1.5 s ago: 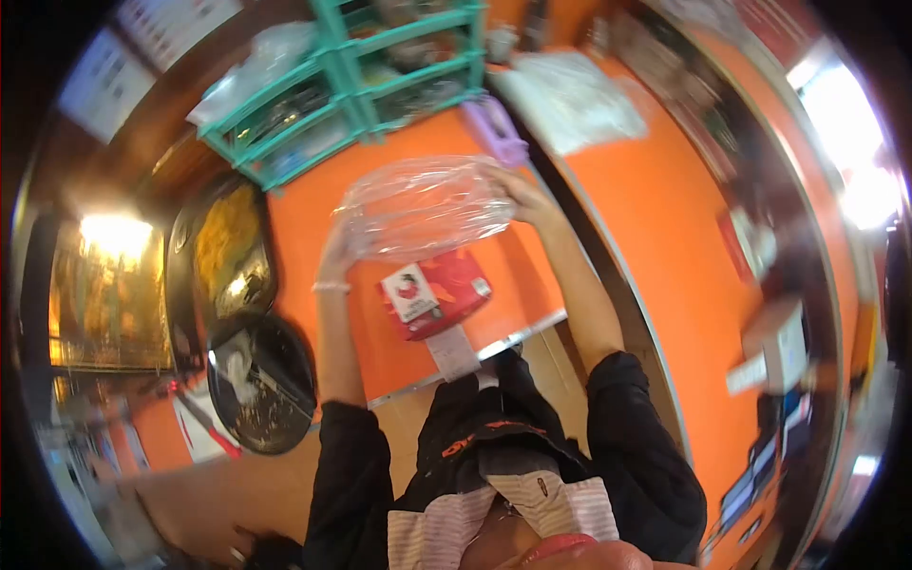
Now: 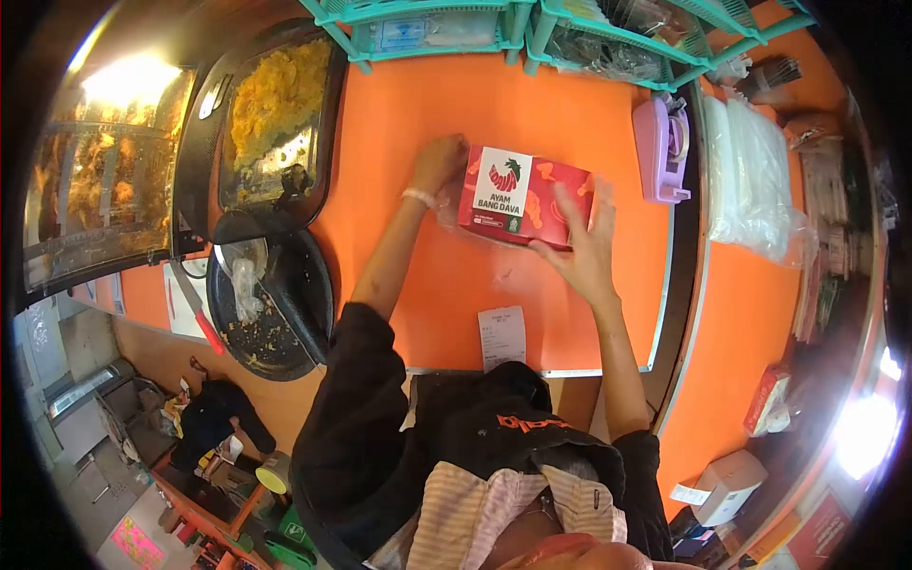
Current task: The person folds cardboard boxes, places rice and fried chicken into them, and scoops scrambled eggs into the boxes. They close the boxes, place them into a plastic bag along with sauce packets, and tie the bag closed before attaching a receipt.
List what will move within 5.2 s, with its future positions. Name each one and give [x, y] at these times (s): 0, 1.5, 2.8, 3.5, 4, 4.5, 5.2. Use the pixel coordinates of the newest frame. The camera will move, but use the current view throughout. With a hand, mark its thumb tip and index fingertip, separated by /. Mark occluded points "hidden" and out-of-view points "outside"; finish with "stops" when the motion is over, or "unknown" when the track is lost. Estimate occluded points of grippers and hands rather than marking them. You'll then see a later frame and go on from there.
red cardboard food box: [524, 198] [533, 226] [553, 180] [553, 180] [534, 170] [536, 174] [545, 194]
clear plastic bag: [522, 211] [534, 209] [553, 174] [539, 155] [526, 167] [540, 149] [549, 175]
left hand: [464, 151]/[461, 146] [505, 147]/[497, 143] unknown
right hand: [549, 229]/[585, 178] [633, 218]/[650, 175] [679, 277]/[713, 242] [454, 117]/[427, 90] [635, 262]/[653, 219] [566, 154]/[569, 135] [508, 169]/[516, 147]

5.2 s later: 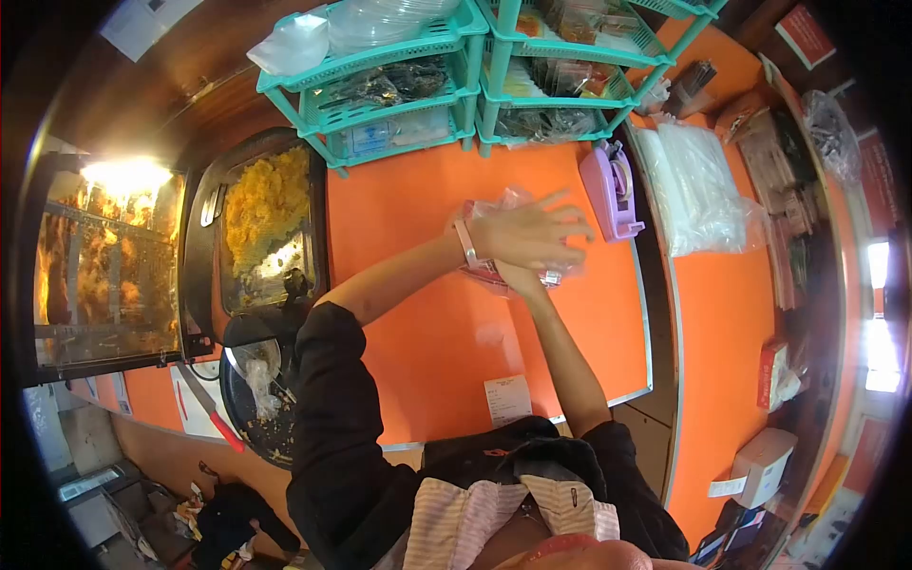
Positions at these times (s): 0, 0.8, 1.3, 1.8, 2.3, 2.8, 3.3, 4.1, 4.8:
red cardboard food box: [519, 262] [505, 268] [539, 251] [523, 251] [527, 249] [522, 257] [521, 261] [521, 261] [527, 265]
clear plastic bag: [519, 245] [504, 254] [545, 238] [526, 243] [529, 241] [526, 244] [528, 240] stops
thin black cable tie: hidden hidden hidden hidden [694, 111] hidden hidden [540, 237] [545, 246]
left hand: [551, 263]/[576, 259] [506, 277]/[512, 263] [525, 237]/[521, 225] [514, 248]/[516, 228] [517, 243]/[520, 223] [513, 233]/[519, 219] [531, 235]/[527, 229] [535, 233]/[528, 232] [536, 242]/[538, 234]
right hand: [483, 248]/[486, 227] [486, 255]/[487, 220] [539, 217]/[544, 196] [658, 99]/[658, 98] [691, 110]/[695, 108] [540, 237]/[542, 234] [537, 232]/[544, 230] [550, 239]/[542, 232] [551, 242]/[550, 240]

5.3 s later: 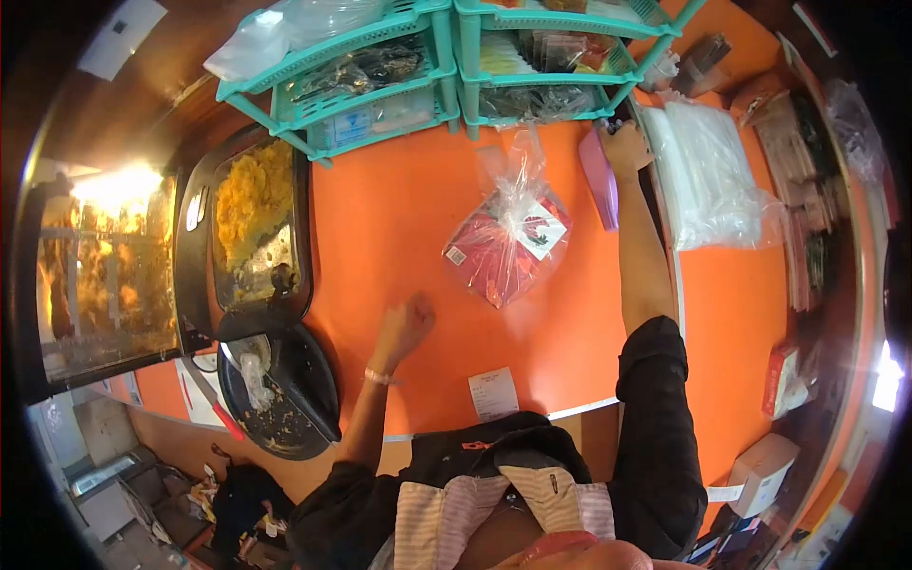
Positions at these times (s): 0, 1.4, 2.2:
white paper receipt: [493, 393] [515, 214] [514, 203]
small blue stapler: hidden [550, 182] [584, 201]
left hand: [432, 316]/[427, 311] [514, 181]/[501, 149] [489, 210]/[475, 186]
right hand: [601, 128]/[627, 129] [543, 201]/[536, 180] [580, 212]/[570, 205]

